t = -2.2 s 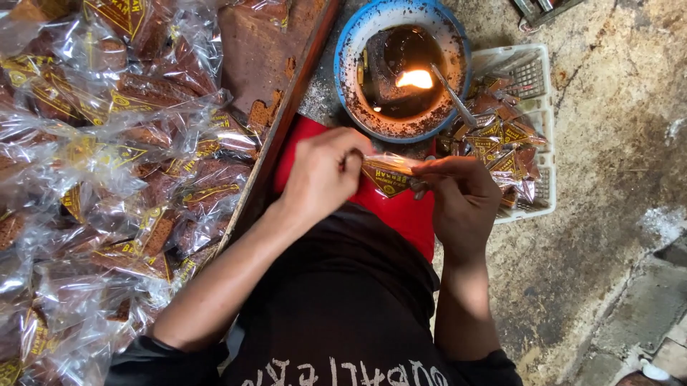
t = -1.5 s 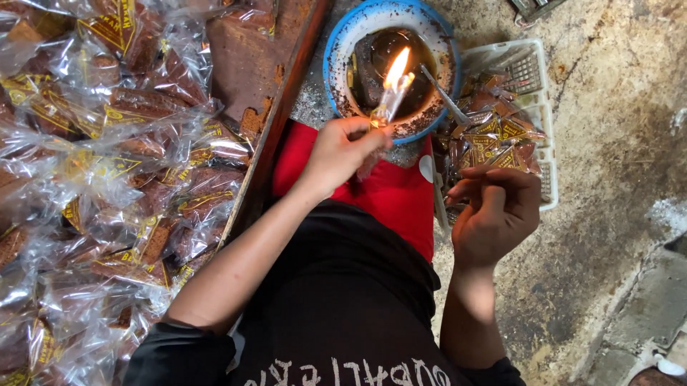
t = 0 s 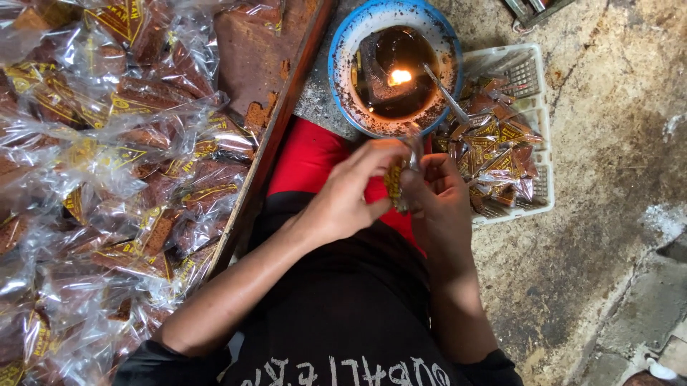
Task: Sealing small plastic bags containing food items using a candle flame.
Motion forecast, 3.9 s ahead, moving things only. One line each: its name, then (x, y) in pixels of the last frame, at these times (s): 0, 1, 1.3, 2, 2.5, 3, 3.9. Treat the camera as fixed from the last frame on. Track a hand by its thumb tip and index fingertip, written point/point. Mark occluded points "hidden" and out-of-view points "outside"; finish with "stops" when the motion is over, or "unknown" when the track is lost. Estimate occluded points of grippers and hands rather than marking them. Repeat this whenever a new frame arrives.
clear bag of brown cake with yellow label: (145, 96) (149, 96) (183, 75) (400, 195) (393, 189) (388, 194) (385, 171)
left hand: (389, 204)/(408, 147) (156, 114)/(133, 78) (203, 94)/(143, 38) (392, 198)/(396, 175) (379, 191)/(385, 156) (373, 178)/(382, 173) (378, 172)/(378, 160)
right hand: (407, 174)/(419, 173) (477, 179)/(492, 180) (451, 187)/(459, 174) (437, 164)/(445, 152) (489, 162)/(486, 164) (405, 214)/(423, 203) (415, 164)/(422, 161)

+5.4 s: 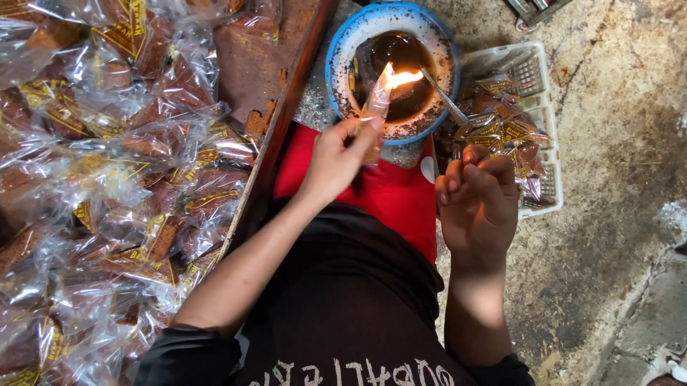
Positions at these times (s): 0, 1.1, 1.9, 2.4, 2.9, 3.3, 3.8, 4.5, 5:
clear bag of brown cake with yellow label: (375, 113) (399, 168) (421, 212) hidden hidden hidden hidden hidden hidden
clear bag of brown cake with yellow label: hidden hidden hidden hidden (39, 51) (369, 164) (389, 170) (382, 215) (407, 192)
left hand: (390, 123)/(387, 143) (403, 184)/(402, 179) (395, 227)/(423, 163) unknown
right hand: (468, 167)/(480, 180) (405, 161)/(409, 169) (421, 195)/(424, 186) (476, 169)/(489, 165) (465, 166)/(474, 162) (372, 190)/(410, 131) (422, 162)/(420, 158) (403, 179)/(398, 167) (392, 198)/(399, 196)

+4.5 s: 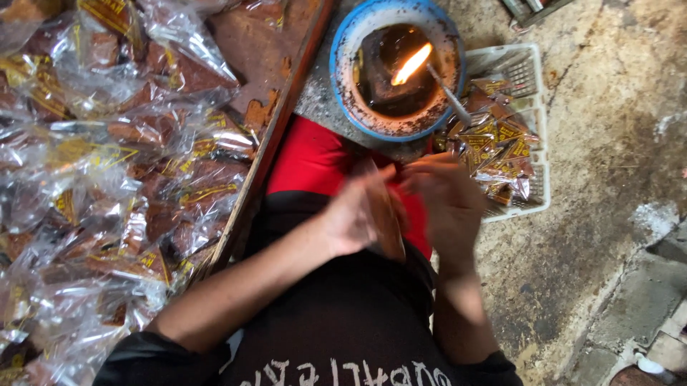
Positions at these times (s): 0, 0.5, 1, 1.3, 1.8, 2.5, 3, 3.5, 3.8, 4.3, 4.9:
clear bag of brown cake with yellow label: (384, 214) (415, 193) (382, 177) (386, 179) (385, 176) (384, 193) (382, 182) (395, 119) (392, 120) (412, 175) (414, 203)
left hand: (394, 168)/(398, 198) (392, 201)/(400, 169) (379, 164)/(378, 152) (370, 166)/(372, 163) (368, 156)/(371, 165) (365, 171)/(375, 164) (362, 177)/(381, 160) (400, 138)/(393, 156) (400, 108)/(400, 128) (426, 185)/(424, 185) (401, 221)/(434, 168)
right hand: (414, 180)/(408, 167) (403, 199)/(409, 197) (458, 170)/(443, 151) (422, 173)/(433, 158) (437, 173)/(441, 171) (415, 189)/(407, 194) (412, 173)/(407, 170) (494, 153)/(501, 149) (481, 165)/(488, 161) (421, 165)/(427, 162) (413, 185)/(415, 182)

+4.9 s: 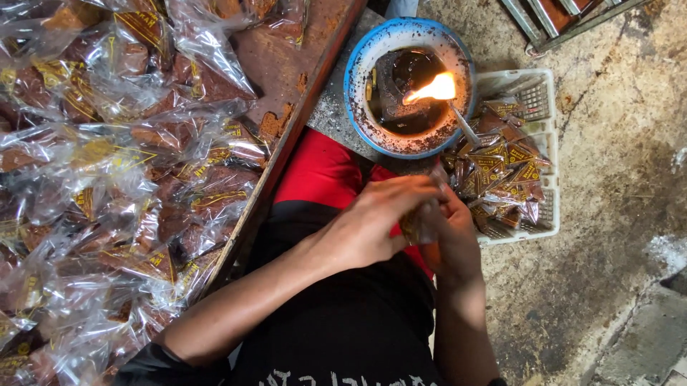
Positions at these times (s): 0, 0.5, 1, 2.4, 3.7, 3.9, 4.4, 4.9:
clear bag of brown cake with yellow label: (215, 69) (218, 67) (344, 117) (394, 213) (404, 156) (395, 132) (394, 142) (417, 186)
left hand: (405, 237)/(440, 187) (217, 81)/(244, 56) (345, 103)/(341, 95) (386, 202)/(382, 203) (399, 175)/(402, 161) (405, 145)/(404, 142) (408, 134)/(407, 137) (422, 210)/(425, 182)
right hand: (419, 203)/(421, 199) (533, 189)/(545, 193) (400, 212)/(441, 173) (412, 202)/(415, 194) (501, 185)/(502, 191) (500, 191)/(500, 197) (475, 187)/(473, 193) (426, 178)/(428, 185)

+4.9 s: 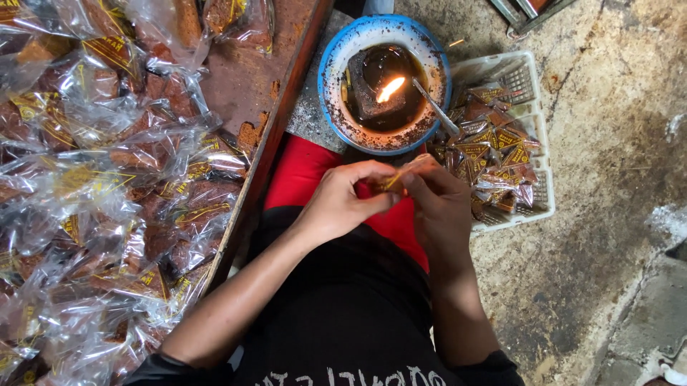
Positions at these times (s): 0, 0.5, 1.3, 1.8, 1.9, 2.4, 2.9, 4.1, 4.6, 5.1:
clear bag of brown cake with yellow label: (397, 180) (398, 196) (480, 177) hidden hidden hidden hidden hidden hidden hidden
clear bag of brown cake with yellow label: (223, 14) (223, 14) outside (368, 210) (367, 205) (378, 217) (390, 212) (381, 182) (382, 173) (372, 180)
left hand: (402, 204)/(403, 175) (385, 211)/(414, 166) (208, 14)/(192, 0) (368, 182)/(374, 167) (353, 162)/(360, 153) (378, 209)/(382, 180) (375, 196)/(378, 189) (366, 190)/(363, 181) (362, 177)/(355, 171) (354, 166)/(350, 165)
right hand: (403, 172)/(406, 178) (400, 184)/(412, 180) (461, 181)/(478, 175) (376, 203)/(371, 193) (384, 206)/(380, 200) (451, 196)/(448, 177) (411, 181)/(409, 189) (404, 184)/(420, 176) (433, 167)/(438, 159) (404, 178)/(408, 189)

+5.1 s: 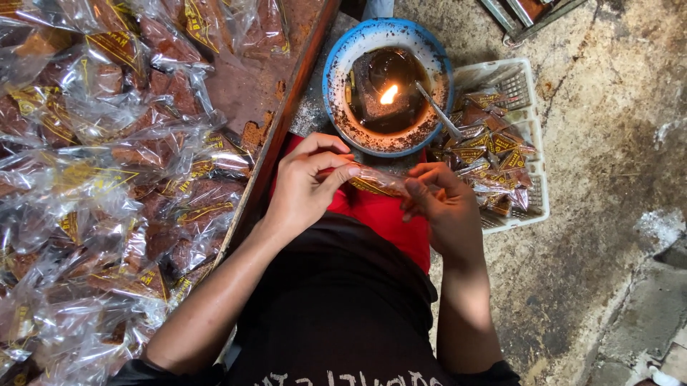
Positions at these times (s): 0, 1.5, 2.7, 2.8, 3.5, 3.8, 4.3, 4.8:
clear bag of brown cake with yellow label: (378, 181) (375, 137) (421, 214) (443, 220) hidden hidden hidden hidden
clear bag of brown cake with yellow label: (205, 26) (205, 26) (205, 26) (205, 26) (315, 137) (374, 235) (383, 208) (395, 172)
left hand: (360, 167)/(356, 166) (396, 147)/(392, 157) (386, 215)/(418, 167) (326, 145)/(358, 104) (307, 123)/(327, 117) (395, 199)/(400, 179) (377, 196)/(378, 189) (368, 174)/(367, 169)
right hand: (408, 180)/(411, 191) (450, 185)/(457, 179) (410, 203)/(411, 201) (433, 190)/(434, 194) (417, 203)/(454, 158) (386, 209)/(388, 216) (409, 211)/(418, 207) (444, 170)/(442, 168)

